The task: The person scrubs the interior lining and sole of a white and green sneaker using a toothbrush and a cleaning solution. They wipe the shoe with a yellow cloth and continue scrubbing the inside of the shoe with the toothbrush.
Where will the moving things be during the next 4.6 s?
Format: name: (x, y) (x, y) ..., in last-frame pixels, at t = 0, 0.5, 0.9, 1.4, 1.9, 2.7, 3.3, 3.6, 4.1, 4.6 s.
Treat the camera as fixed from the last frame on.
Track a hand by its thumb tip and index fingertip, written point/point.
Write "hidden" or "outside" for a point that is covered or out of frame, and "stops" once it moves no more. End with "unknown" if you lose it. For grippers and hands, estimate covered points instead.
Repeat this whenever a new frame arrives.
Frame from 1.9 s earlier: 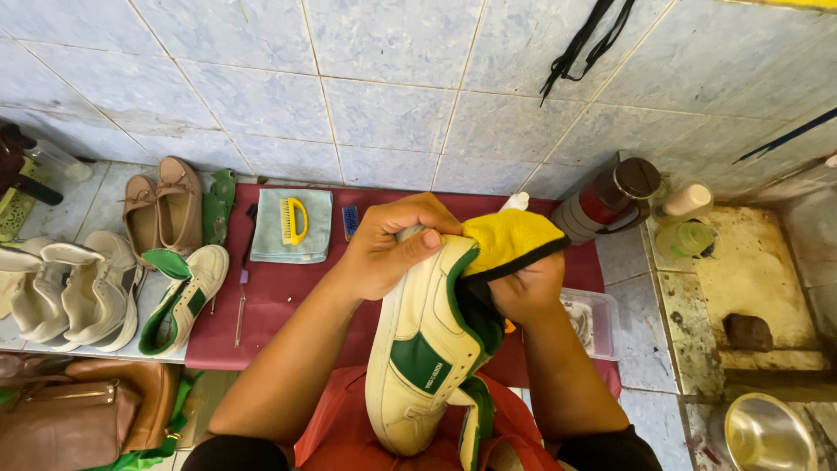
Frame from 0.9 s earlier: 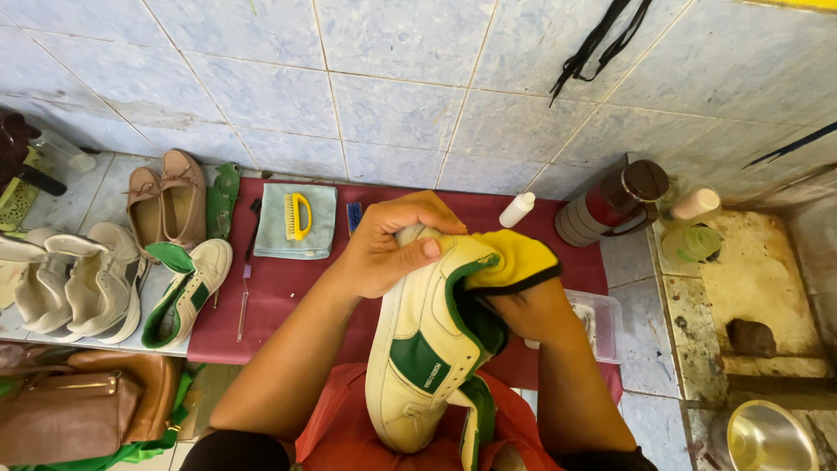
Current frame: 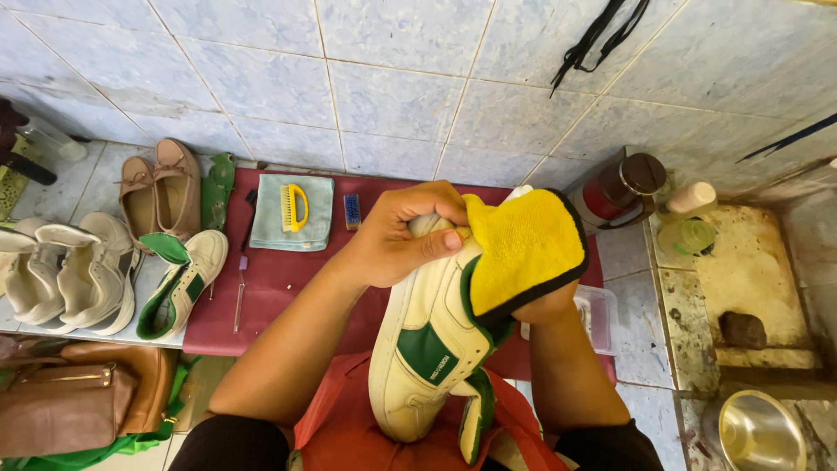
white and green sneaker: (429, 332) (436, 333) (448, 292) (456, 248) (446, 242) (374, 189) (404, 186) (410, 185) (419, 186) (409, 184)
yellow and grey cloth: (523, 253) (528, 251) (552, 235) (578, 217) (563, 213) (449, 296) (451, 262) (461, 279) (464, 272) (471, 272)
left hand: (466, 249)/(473, 239) (463, 252)/(480, 239) (422, 247)/(454, 208) (397, 265)/(439, 234) (380, 255)/(418, 226) (318, 215)/(377, 169) (365, 167)/(427, 169) (376, 161)/(435, 167) (390, 161)/(438, 169) (379, 163)/(435, 166)
right hand: (481, 252)/(486, 228) (496, 239)/(506, 217) (518, 243)/(531, 225) (536, 211)/(569, 192) (538, 201)/(559, 183) (478, 247)/(486, 262) (450, 276)/(447, 271) (475, 260)/(466, 257) (468, 256)/(459, 276) (468, 263)/(468, 257)

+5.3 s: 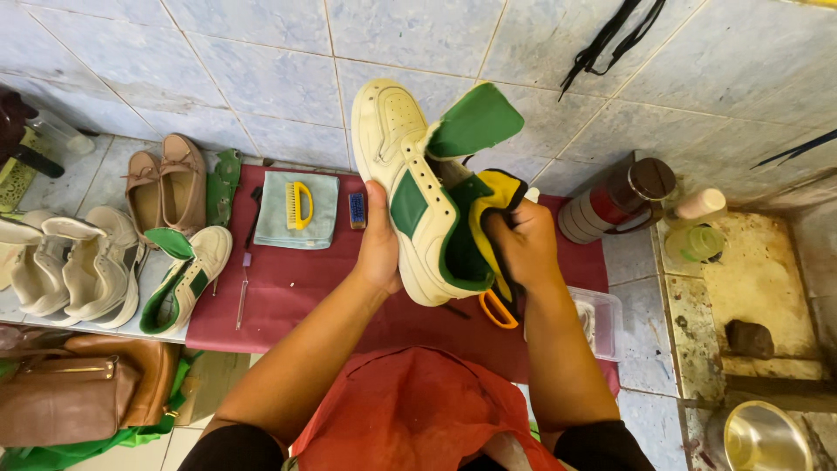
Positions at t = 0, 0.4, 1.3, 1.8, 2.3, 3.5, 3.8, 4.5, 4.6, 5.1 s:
white and green sneaker: (421, 196) (419, 205) (373, 201) (397, 221) (413, 293) (396, 351) (397, 338) (398, 294) (402, 291) (414, 313)
yellow and grey cloth: (497, 229) (499, 251) (388, 283) stops
toothbrush with green and white bristles: hidden hidden hidden hidden (454, 240) (454, 240) (454, 240) (457, 240) (464, 231) (587, 270)
left hand: (373, 175)/(432, 174) (365, 192)/(441, 178) (315, 199)/(379, 179) (351, 232)/(315, 219) (414, 263)/(429, 257) (403, 338)/(412, 329) (397, 315)/(398, 328) (382, 281)/(394, 290) (387, 277)/(395, 290) (376, 293)/(392, 299)
right hand: (483, 218)/(476, 214) (487, 214)/(471, 217) (462, 220)/(438, 216) (442, 239)/(442, 239) (448, 280)/(461, 291) (433, 336)/(427, 336) (436, 305)/(431, 317) (453, 260)/(458, 255) (454, 252)/(458, 250) (570, 299)/(565, 298)

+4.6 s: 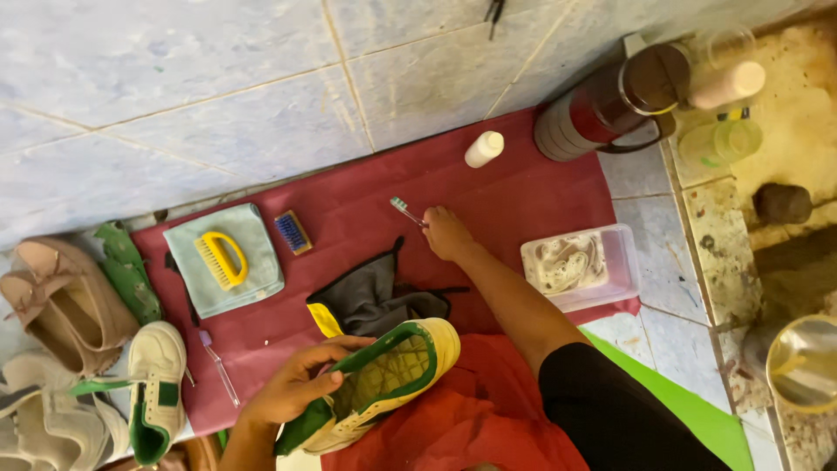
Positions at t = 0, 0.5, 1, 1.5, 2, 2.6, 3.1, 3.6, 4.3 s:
white and green sneaker: (370, 382) (395, 388) (388, 397) (398, 414) (399, 428) (397, 455) outside outside (425, 465)
toothbrush with green and white bristles: (421, 221) (583, 251) (601, 267) (615, 273) (638, 303) (589, 322) (582, 319) outside outside
left hand: (344, 381)/(362, 378) (341, 401)/(364, 389) (340, 416)/(351, 416) (360, 427)/(379, 413) (362, 442)/(379, 435) (381, 431)/(384, 442) (392, 446)/(385, 465) (410, 434)/(403, 456) (413, 424)/(419, 445)
right hand: (421, 232)/(425, 226) (568, 267)/(562, 261) (591, 284)/(575, 252) (601, 293)/(591, 274) (627, 313)/(620, 313) (593, 319)/(597, 314) (590, 320)/(594, 312) (478, 447)/(495, 404) (481, 438)/(515, 414)

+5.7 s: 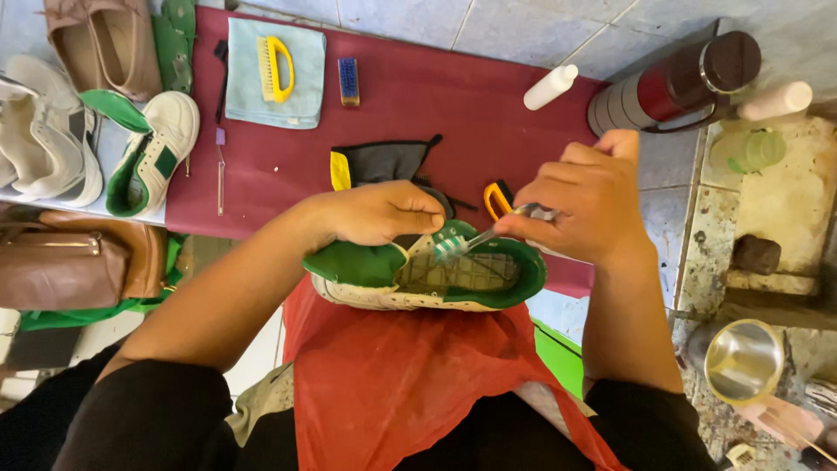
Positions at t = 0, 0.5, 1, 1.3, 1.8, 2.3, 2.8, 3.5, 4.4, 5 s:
toothbrush with green and white bristles: (493, 233) (495, 223) (498, 225) (520, 217) (522, 225) (519, 225) (523, 231) (505, 245) (519, 239) (494, 241)
left hand: (444, 230)/(421, 251) (442, 228)/(427, 251) (437, 219)/(414, 237) (448, 219)/(413, 229) (449, 221)/(415, 231) (443, 220)/(410, 232) (445, 225)/(412, 237) stops
right hand: (486, 218)/(526, 214) (489, 212)/(529, 205) (491, 218)/(530, 207) (521, 217)/(558, 202) (513, 227)/(559, 210) (515, 230)/(558, 208) (517, 232)/(561, 217) (501, 252)/(538, 229) (512, 237)/(551, 223) (484, 236)/(523, 232)

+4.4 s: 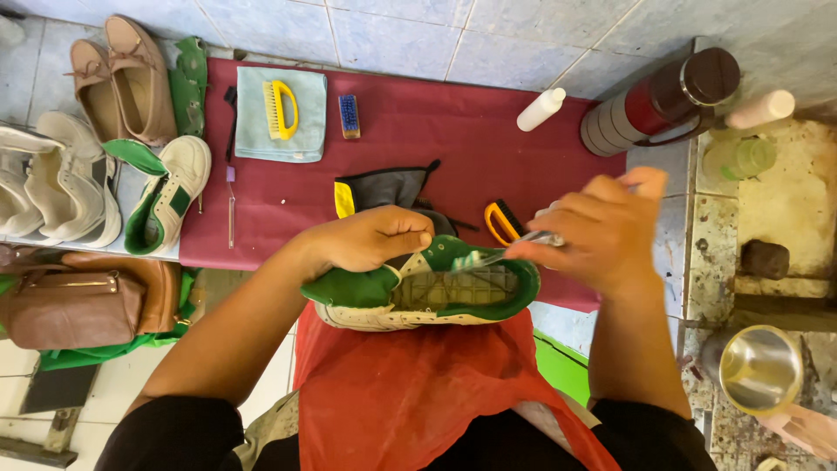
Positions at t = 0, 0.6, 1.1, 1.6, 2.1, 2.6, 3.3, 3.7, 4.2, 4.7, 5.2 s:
toothbrush with green and white bristles: (507, 251) (484, 255) (486, 258) (485, 257) (486, 256) (484, 250) (497, 231) (484, 254) (487, 255) (487, 257) (478, 258)
right hand: (500, 250)/(537, 234) (474, 251)/(512, 244) (480, 265)/(517, 246) (480, 263)/(518, 244) (479, 263)/(520, 240) (478, 259)/(514, 234) (494, 234)/(533, 215) (477, 254)/(515, 238) (481, 258)/(519, 239) (482, 260)/(519, 240) (473, 261)/(511, 239)

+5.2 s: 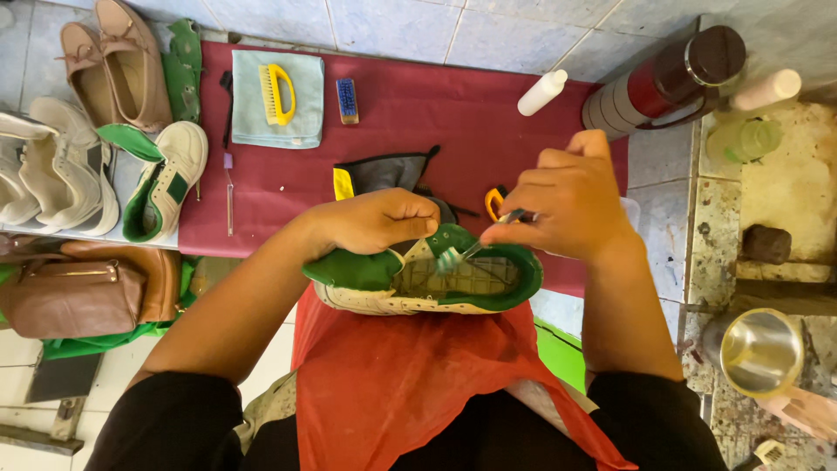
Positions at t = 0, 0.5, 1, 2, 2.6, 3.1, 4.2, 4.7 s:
toothbrush with green and white bristles: (480, 243) (478, 247) (475, 243) (496, 225) (495, 241) (510, 224) (480, 246) (499, 237)
right hand: (475, 246)/(513, 224) (466, 232)/(508, 227) (466, 230)/(508, 222) (491, 217)/(532, 206) (484, 228)/(526, 218) (505, 216)/(542, 206) (471, 233)/(513, 224) (490, 227)/(533, 215)

